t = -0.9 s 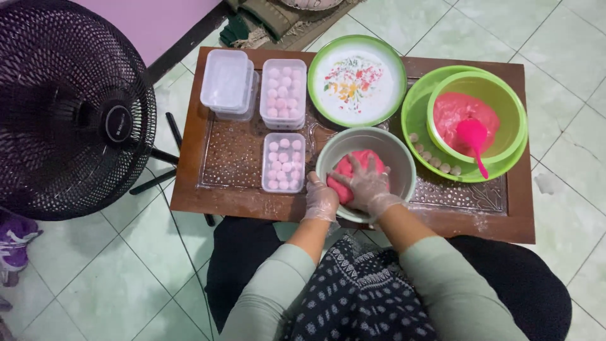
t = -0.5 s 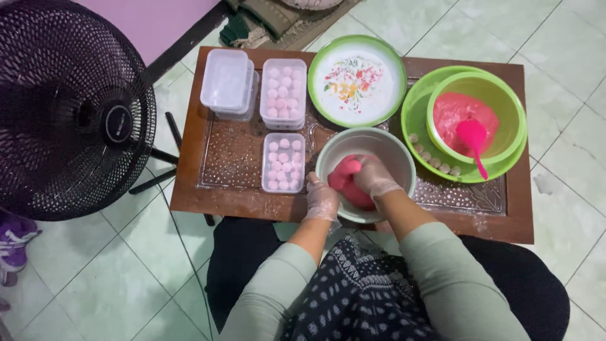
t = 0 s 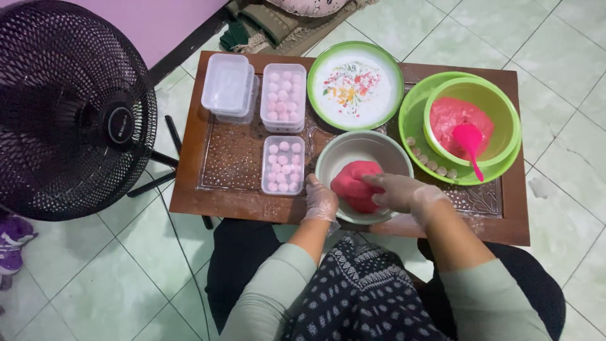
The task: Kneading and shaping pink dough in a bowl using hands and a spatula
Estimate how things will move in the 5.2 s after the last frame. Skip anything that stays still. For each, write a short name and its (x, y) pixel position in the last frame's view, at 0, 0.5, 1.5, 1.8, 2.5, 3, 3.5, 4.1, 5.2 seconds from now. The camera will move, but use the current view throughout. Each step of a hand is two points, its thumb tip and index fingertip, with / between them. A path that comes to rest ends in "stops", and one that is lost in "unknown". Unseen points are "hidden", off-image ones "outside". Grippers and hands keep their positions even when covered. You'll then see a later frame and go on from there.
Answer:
pink dough lump: (358, 185) (353, 175) (354, 183) (346, 187) (347, 195) (353, 189) (370, 161) (358, 177) (357, 197)
left hand: (324, 192)/(316, 179) (328, 194)/(313, 179) (329, 200)/(315, 189) (329, 208)/(316, 196) (331, 193)/(321, 192) (325, 196)/(320, 188) (327, 197)/(322, 192) (324, 197)/(320, 192) (327, 199)/(319, 186)
right hand: (369, 194)/(368, 185) (334, 196)/(337, 163) (355, 168)/(369, 158) (342, 186)/(353, 168) (345, 206)/(342, 178) (364, 184)/(364, 168) (370, 168)/(374, 152) (366, 197)/(356, 182) (366, 195)/(363, 186)

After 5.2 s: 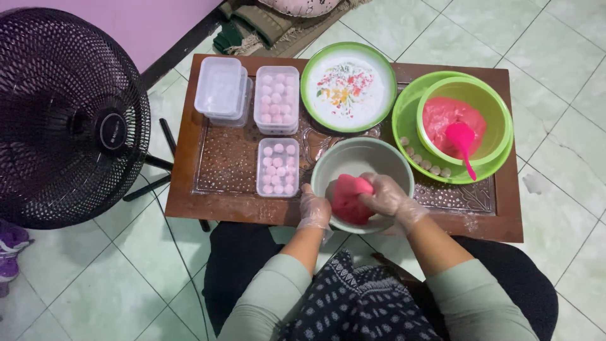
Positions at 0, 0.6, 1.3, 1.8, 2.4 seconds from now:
pink dough lump: (351, 198) (370, 179) (351, 186) (341, 190) (367, 187)
right hand: (360, 196)/(357, 187) (386, 179)/(382, 163) (364, 181)/(368, 156) (342, 202)/(331, 184) (379, 183)/(374, 177)

